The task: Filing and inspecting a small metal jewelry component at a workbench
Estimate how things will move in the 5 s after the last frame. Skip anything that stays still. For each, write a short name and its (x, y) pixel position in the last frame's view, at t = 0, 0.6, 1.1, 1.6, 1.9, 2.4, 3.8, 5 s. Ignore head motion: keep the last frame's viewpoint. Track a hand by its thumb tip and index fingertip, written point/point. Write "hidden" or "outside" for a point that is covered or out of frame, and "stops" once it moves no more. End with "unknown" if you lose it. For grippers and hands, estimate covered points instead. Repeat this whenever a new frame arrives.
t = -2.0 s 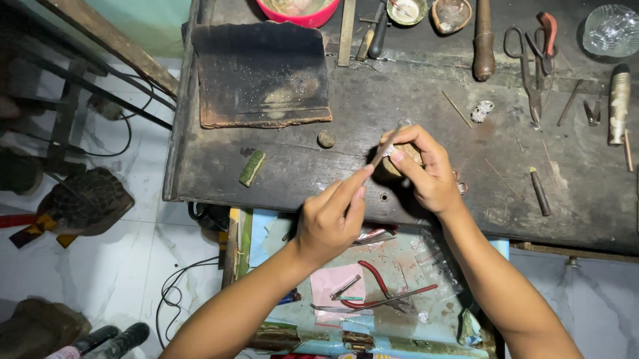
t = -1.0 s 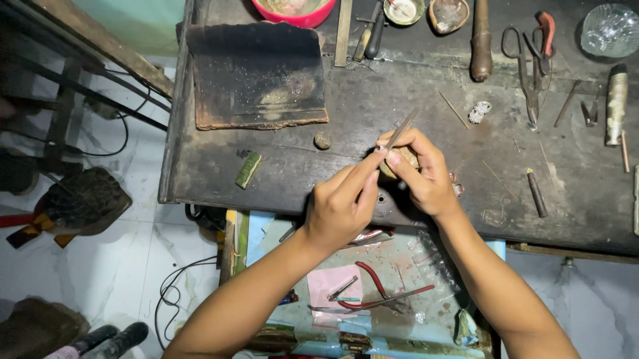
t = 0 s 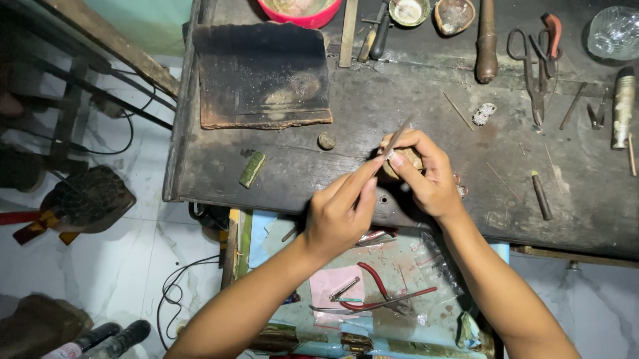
flat metal hand file: (389, 146) (396, 135) (395, 139) (397, 138) (392, 148) (393, 148) (392, 149) (387, 153)
left hand: (370, 179)/(385, 161) (374, 172)/(388, 152) (380, 168)/(394, 152) (382, 167)/(394, 149) (371, 183)/(386, 165) (372, 183)/(385, 165) (370, 183)/(385, 165) (368, 187)/(382, 167)

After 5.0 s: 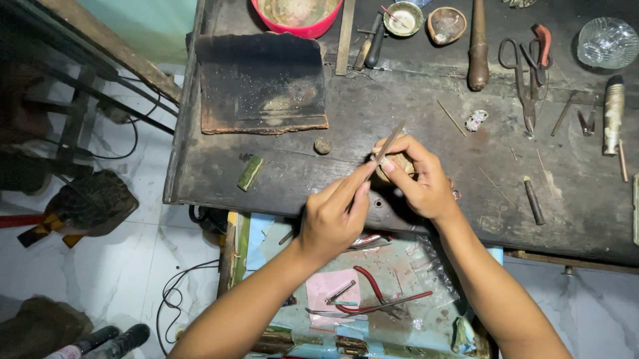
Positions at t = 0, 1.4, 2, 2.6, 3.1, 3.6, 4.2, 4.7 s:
flat metal hand file: (382, 152) (417, 169) (425, 182) (405, 194) (395, 190) (406, 184) (410, 176) (408, 176)
silver cluster ring: (378, 157) (431, 226) (432, 253) (430, 254) (432, 250) (434, 245) stops
left hand: (365, 185)/(378, 166) (408, 230)/(420, 208) (409, 252)/(426, 232) (420, 279)/(413, 253) (431, 283)/(410, 251) (407, 257)/(415, 244) (410, 244)/(419, 227) (408, 240)/(418, 229)
right hand: (386, 164)/(383, 157) (426, 229)/(444, 214) (419, 261)/(452, 239) (439, 245)/(432, 229) (443, 246)/(440, 229) (442, 249)/(452, 234) (433, 250)/(471, 232) (432, 245)/(467, 224)

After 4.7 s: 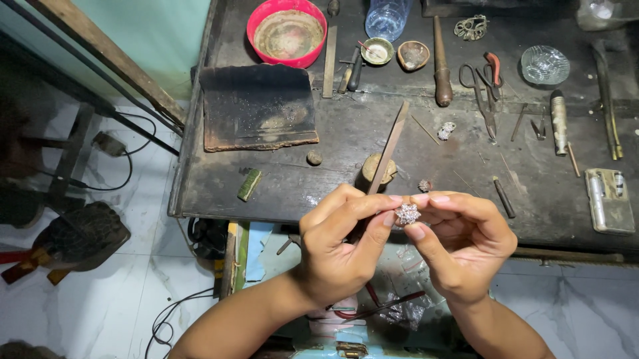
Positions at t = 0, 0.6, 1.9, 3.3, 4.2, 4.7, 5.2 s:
flat metal hand file: (384, 160) (386, 155) (375, 265) (348, 280) stops
silver cluster ring: (407, 213) (418, 197) (399, 154) stops
silver flower-shaped ring: (425, 185) hidden hidden (414, 164) (414, 183) (406, 177) (316, 175)
left hand: (389, 210)/(396, 200) (390, 212)/(398, 192) (356, 272)/(365, 262) (345, 262)/(353, 261) (370, 278)/(370, 275) (295, 171)/(301, 163) (293, 172)/(308, 163)
right hand: (412, 225)/(438, 203) (427, 204)/(443, 177) (421, 183)/(425, 165) (405, 170)/(427, 151) (409, 195)/(433, 170) (405, 186)/(416, 174) (315, 178)/(316, 159)

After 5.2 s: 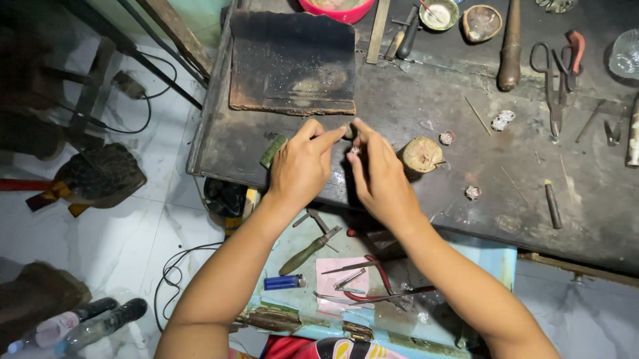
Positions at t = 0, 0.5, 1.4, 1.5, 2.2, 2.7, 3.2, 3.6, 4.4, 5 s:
silver flower-shaped ring: (355, 151) (354, 147) (400, 186) (404, 184) (407, 183) (408, 183) (406, 183) (406, 182) (439, 168) (448, 183)
thin metal pick tool: hidden hidden (330, 180) (332, 178) (330, 175) (332, 176) (333, 175) (333, 176) (400, 159) (433, 193)
left hand: (327, 142)/(345, 134) (323, 146)/(341, 136) (322, 186)/(329, 180) (323, 186)/(328, 181) (317, 182)/(327, 179) (324, 183)/(330, 179) (326, 183)/(330, 181) (326, 183)/(330, 182) (381, 167)/(397, 159) (423, 188)/(448, 183)
right hand: (353, 153)/(357, 132) (348, 153)/(354, 145) (393, 191)/(406, 183) (398, 188)/(412, 181) (402, 187)/(414, 179) (403, 188)/(414, 179) (403, 189)/(413, 179) (402, 188)/(412, 179) (431, 178)/(451, 159) (440, 191)/(459, 176)

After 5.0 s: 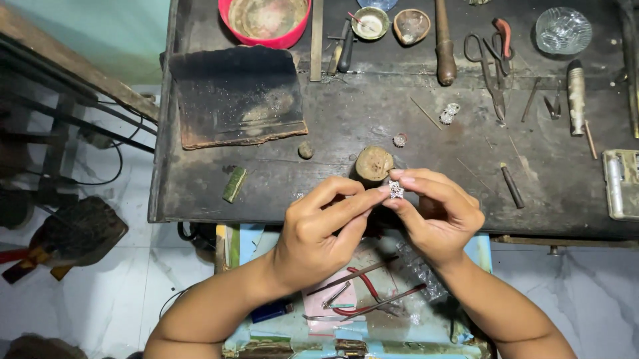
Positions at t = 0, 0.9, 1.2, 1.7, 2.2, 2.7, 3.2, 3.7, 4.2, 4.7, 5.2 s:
silver flower-shaped ring: (395, 189) (393, 194) (393, 193) (390, 193) (385, 195) (387, 196) (389, 197) (394, 199) (392, 204) (390, 209) (387, 212)
thin metal pick tool: (373, 206) (369, 211) (368, 210) (366, 210) (364, 210) (364, 212) (366, 209) (375, 210) (337, 213) (337, 213) (341, 224)
left hand: (365, 203)/(384, 195) (361, 204)/(382, 198) (361, 204)/(382, 197) (359, 203)/(379, 200) (354, 203)/(375, 200) (355, 204)/(377, 200) (362, 204)/(381, 199) (369, 206)/(382, 200) (367, 210)/(382, 208) (368, 210)/(378, 214) (367, 213)/(377, 216)
right hand: (389, 199)/(404, 181) (388, 200)/(402, 191) (389, 199)/(402, 190) (386, 201)/(398, 192) (382, 203)/(394, 194) (384, 204)/(397, 194) (386, 208)/(399, 195) (391, 208)/(407, 194) (389, 212)/(404, 204) (385, 211)/(398, 215) (383, 213)/(396, 219)

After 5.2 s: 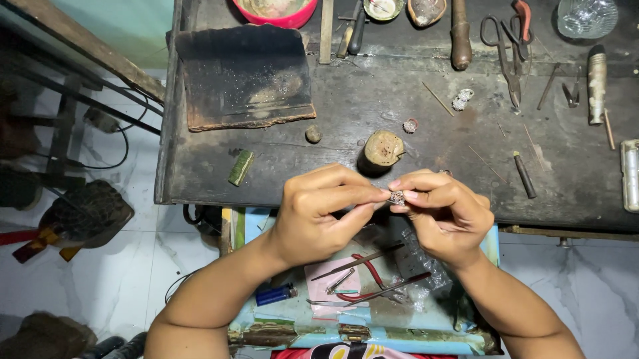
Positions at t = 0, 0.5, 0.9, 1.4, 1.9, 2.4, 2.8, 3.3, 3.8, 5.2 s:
silver flower-shaped ring: (396, 197) (394, 199) (392, 194) (403, 165) (389, 174) (390, 172) (392, 170) stops
thin metal pick tool: (349, 207) (351, 202) (349, 195) (291, 148) (291, 164) (292, 179) stops
left hand: (376, 197)/(387, 199) (376, 200)/(384, 195) (377, 198)/(382, 192) (280, 152)/(289, 146) (292, 150)/(306, 140) (282, 188)/(292, 179) (285, 193)/(291, 183) stops
right hand: (392, 199)/(405, 204) (390, 197)/(404, 205) (388, 191)/(400, 198) (403, 170)/(420, 168) (384, 183)/(403, 176) (387, 180)/(404, 173) (391, 178)/(408, 174) stops

